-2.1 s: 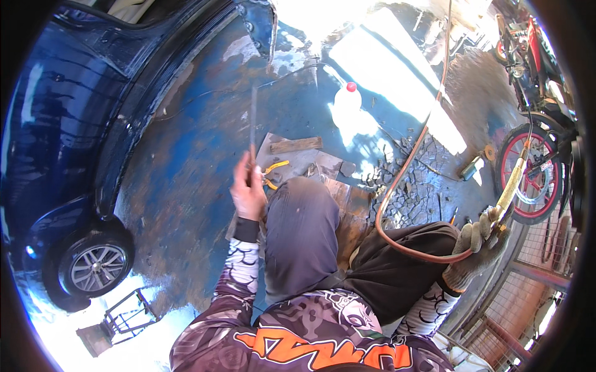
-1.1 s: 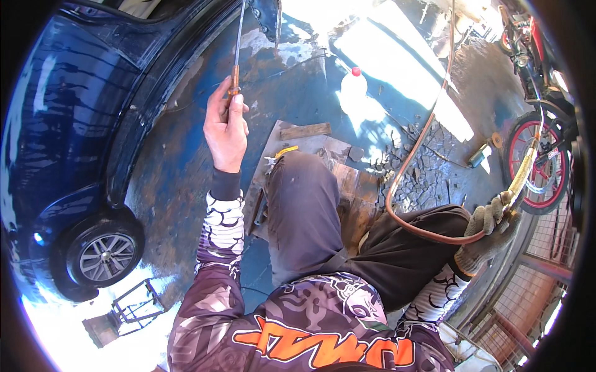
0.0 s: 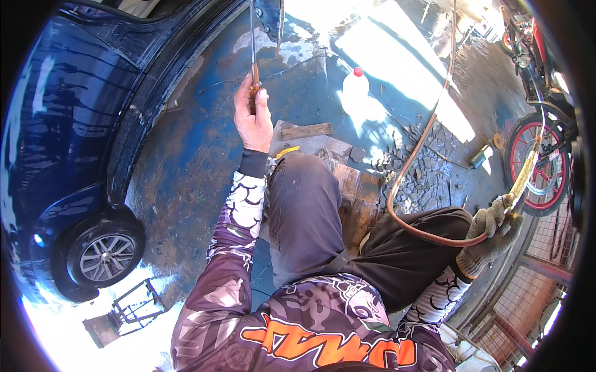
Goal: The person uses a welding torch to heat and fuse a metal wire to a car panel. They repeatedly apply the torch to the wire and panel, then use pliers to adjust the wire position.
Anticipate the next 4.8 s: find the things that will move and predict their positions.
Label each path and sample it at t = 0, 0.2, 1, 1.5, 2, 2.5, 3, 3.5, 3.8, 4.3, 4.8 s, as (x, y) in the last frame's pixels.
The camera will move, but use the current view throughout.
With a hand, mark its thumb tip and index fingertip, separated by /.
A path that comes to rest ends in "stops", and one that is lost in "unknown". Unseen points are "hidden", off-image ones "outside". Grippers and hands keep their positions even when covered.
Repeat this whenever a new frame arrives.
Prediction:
long screwdriver with amber handle: (255, 69) (256, 68) (233, 65) (174, 39) (182, 48) (249, 151) (305, 174) (296, 171) hidden hidden hidden
screwdriver with black handle: hidden hidden hidden hidden hidden hidden (274, 211) (273, 201) (256, 127) (259, 41) (259, 37)
left hand: (262, 94)/(250, 78) (265, 91)/(254, 75) (229, 91)/(230, 74) (160, 43)/(175, 33) (173, 79)/(173, 49) (251, 174)/(245, 167) (307, 192)/(299, 183) (281, 208)/(273, 208) (268, 141)/(259, 134) (267, 50)/(259, 45) (266, 46)/(259, 44)

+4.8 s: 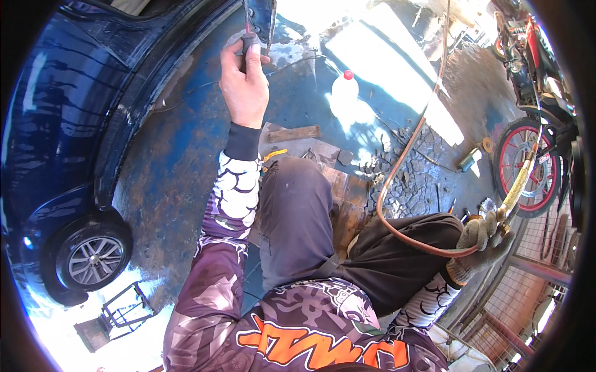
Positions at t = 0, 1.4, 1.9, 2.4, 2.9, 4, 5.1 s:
brass welding torch with hose: (517, 186) (508, 180) (508, 176) (439, 158) (376, 146) (383, 147) (406, 159)
scraper with wooden handle: hidden hidden hidden hidden hidden (477, 256) (379, 186)
left hand: (256, 47)/(248, 44) (258, 181)/(253, 179) (260, 140)/(257, 136) (443, 147)/(430, 146) (386, 148)/(376, 144) (386, 162)/(377, 157) (385, 127)/(385, 127)
right hand: (512, 233)/(503, 210) (494, 210)/(494, 179) (487, 209)/(491, 178) (404, 215)/(441, 183) (467, 241)/(465, 243) (483, 260)/(484, 256) (369, 212)/(368, 201)

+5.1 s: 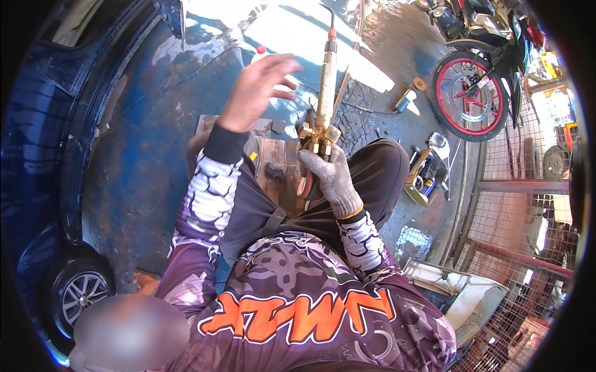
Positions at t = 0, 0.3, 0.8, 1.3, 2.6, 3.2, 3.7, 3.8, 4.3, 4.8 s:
brass welding torch with hose: (326, 98) (332, 95) (375, 61) (405, 66) stops
scraper with wooden handle: (307, 130) (307, 141) (153, 56) (141, 26) (143, 13) (145, 13) (146, 13) (142, 21) (146, 19) (145, 5)
left hand: (293, 70)/(298, 75) (306, 161)/(315, 156) (159, 84)/(153, 62) (139, 41)/(142, 26) (142, 13)/(138, 11) outside (144, 11)/(144, 6) (140, 21)/(141, 18) (139, 22)/(144, 9) (145, 6)/(140, 4)
right hand: (304, 156)/(302, 149) (307, 148)/(307, 136) (356, 115)/(351, 105) (395, 101)/(388, 97) (396, 104)/(386, 97) stops

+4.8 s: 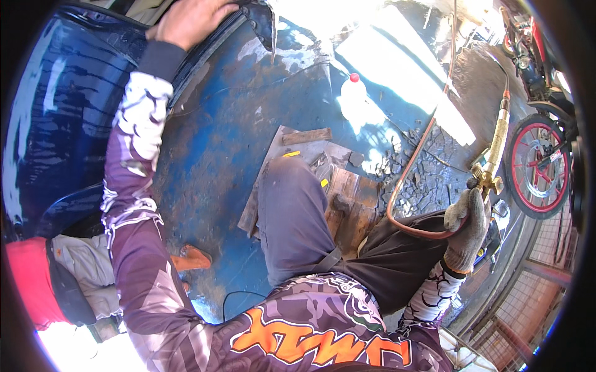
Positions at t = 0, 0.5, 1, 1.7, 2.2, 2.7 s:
scraper with wooden handle: (233, 6) hidden hidden (220, 20) (235, 11) (243, 14)
left hand: (233, 7)/(227, 3) (231, 1)/(218, 4) outside/(209, 7) (215, 28)/(215, 18) (224, 25)/(233, 8) (227, 31)/(238, 7)

